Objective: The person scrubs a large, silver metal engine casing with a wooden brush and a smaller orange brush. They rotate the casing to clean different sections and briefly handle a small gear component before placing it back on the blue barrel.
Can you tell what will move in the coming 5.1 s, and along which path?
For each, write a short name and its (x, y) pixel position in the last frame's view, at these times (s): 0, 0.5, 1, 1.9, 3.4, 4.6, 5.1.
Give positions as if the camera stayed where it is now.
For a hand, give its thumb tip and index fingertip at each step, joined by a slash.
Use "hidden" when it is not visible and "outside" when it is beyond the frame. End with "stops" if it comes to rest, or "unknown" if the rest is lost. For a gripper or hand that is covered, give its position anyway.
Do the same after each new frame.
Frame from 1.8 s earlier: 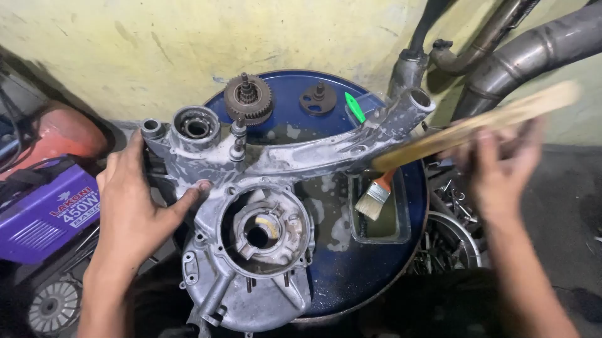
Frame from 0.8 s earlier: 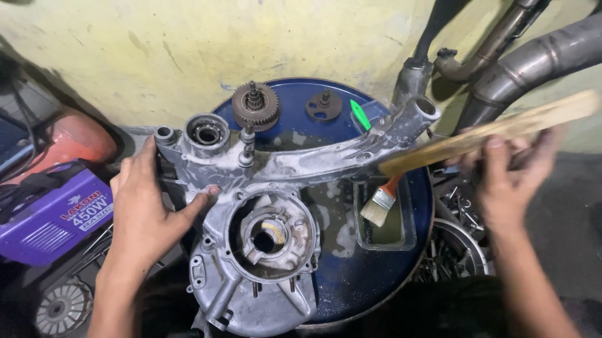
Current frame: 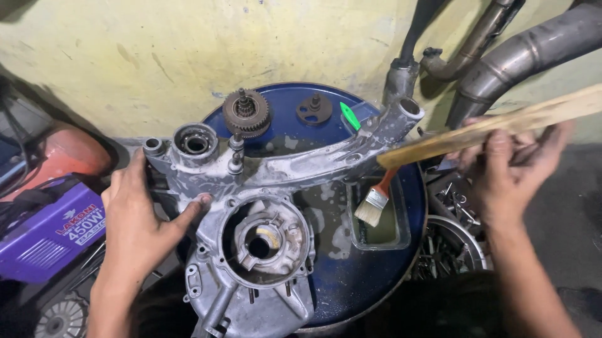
long wooden brush: (489, 131) (483, 130) (433, 144) (402, 185) (388, 172) (377, 168) (375, 169)
right hand: (502, 129)/(559, 100) (490, 128)/(529, 98) (435, 148)/(452, 143) (391, 185)/(415, 178) (380, 194)/(380, 176) (370, 194)/(372, 181) (370, 187)/(366, 177)

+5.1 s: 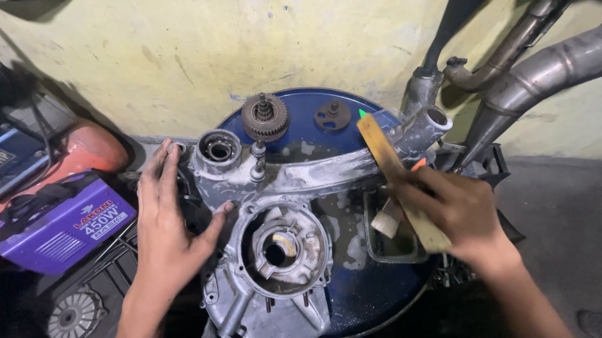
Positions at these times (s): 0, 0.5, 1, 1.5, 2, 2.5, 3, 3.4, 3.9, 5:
long wooden brush: (402, 182) (407, 186) (396, 190) (350, 197) (330, 198) (343, 179) (358, 185) (340, 187) (324, 206) (286, 175)
left hand: (225, 204)/(174, 146) (225, 204)/(174, 146) (225, 205)/(175, 147) (226, 205)/(174, 148) (228, 205)/(176, 147) (226, 206)/(174, 149) (227, 203)/(174, 147) (224, 203)/(175, 148) (230, 194)/(172, 143) (268, 186)/(195, 136)
right hand: (395, 201)/(392, 190) (396, 201)/(402, 202) (392, 199)/(387, 197) (340, 216)/(349, 203) (318, 222)/(332, 201) (351, 198)/(359, 179) (395, 213)/(372, 184) (364, 205)/(349, 182) (344, 245)/(331, 206) (298, 203)/(284, 175)

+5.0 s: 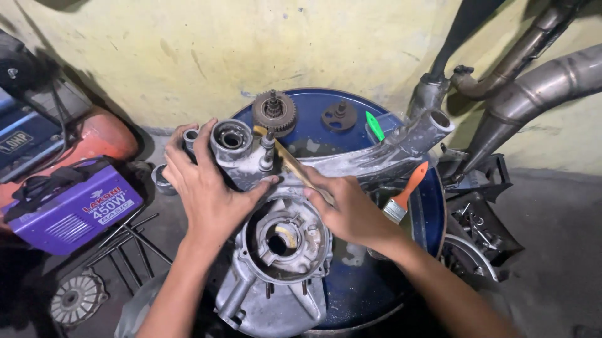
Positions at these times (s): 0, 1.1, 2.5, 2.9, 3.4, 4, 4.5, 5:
long wooden brush: (294, 166) (320, 180) (301, 170) (305, 174) (310, 178) (329, 184) (346, 168) (260, 147)
left hand: (277, 175)/(212, 123) (265, 180)/(215, 125) (259, 181)/(212, 127) (251, 179)/(211, 129) (256, 192)/(212, 132) (252, 195)/(209, 136) (245, 165)/(216, 121) (232, 156)/(209, 133)
right hand: (304, 193)/(292, 167) (333, 207)/(324, 177) (314, 199)/(309, 168) (319, 206)/(311, 174) (322, 212)/(316, 177) (347, 216)/(335, 186) (373, 199)/(359, 163) (290, 191)/(279, 157)

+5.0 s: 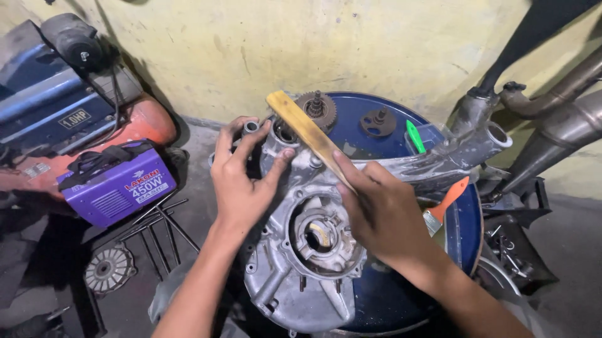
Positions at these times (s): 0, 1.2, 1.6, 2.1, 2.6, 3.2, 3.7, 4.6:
long wooden brush: (318, 143) (359, 160) (330, 150) (310, 130) (308, 131) (355, 154) (348, 151) (337, 144)
right hand: (342, 188)/(335, 154) (388, 208)/(372, 164) (356, 202)/(340, 160) (330, 175)/(322, 135) (328, 173)/(319, 133) (377, 202)/(364, 157) (371, 200)/(352, 151) (358, 195)/(346, 150)

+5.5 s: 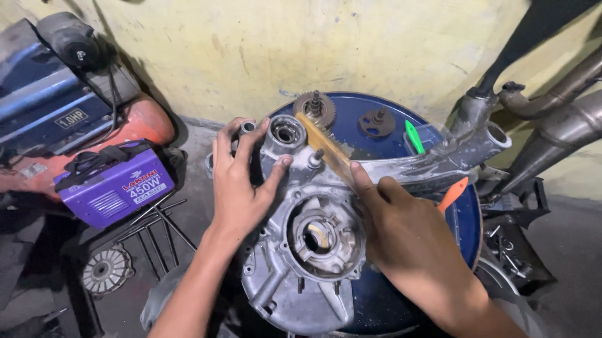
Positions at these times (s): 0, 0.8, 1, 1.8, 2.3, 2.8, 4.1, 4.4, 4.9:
silver metal engine casing: (316, 207) (314, 209) (314, 208) (321, 211) (327, 211) stops
long wooden brush: (339, 161) (347, 168) (344, 139) (521, 255) (449, 220) stops
thin black brush: hidden hidden hidden hidden hidden hidden (463, 204) (470, 204) (473, 211)
right hand: (375, 223)/(354, 165) (363, 177)/(385, 143) (365, 128)/(371, 119) (539, 249)/(543, 239) (451, 192)/(469, 171) (432, 187)/(428, 182) (467, 206)/(468, 196) (499, 202)/(497, 199) (476, 212)/(471, 206)

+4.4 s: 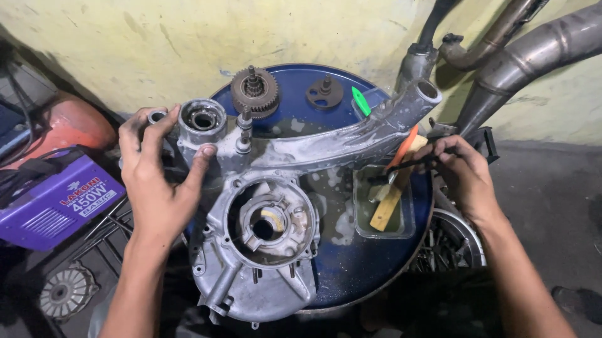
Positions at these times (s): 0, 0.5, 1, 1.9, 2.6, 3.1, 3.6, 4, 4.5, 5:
thin black brush: (414, 163) (416, 170) (416, 176) (409, 176) (459, 158) (417, 146) (405, 125) (436, 128) (411, 136) (417, 134)
right hand: (439, 156)/(437, 154) (418, 171)/(413, 166) (422, 183)/(420, 180) (415, 183)/(405, 179) (485, 163)/(481, 160) (435, 149)/(438, 143) (419, 114)/(417, 121) (454, 121)/(461, 116) (427, 132)/(432, 128) (433, 128)/(437, 126)

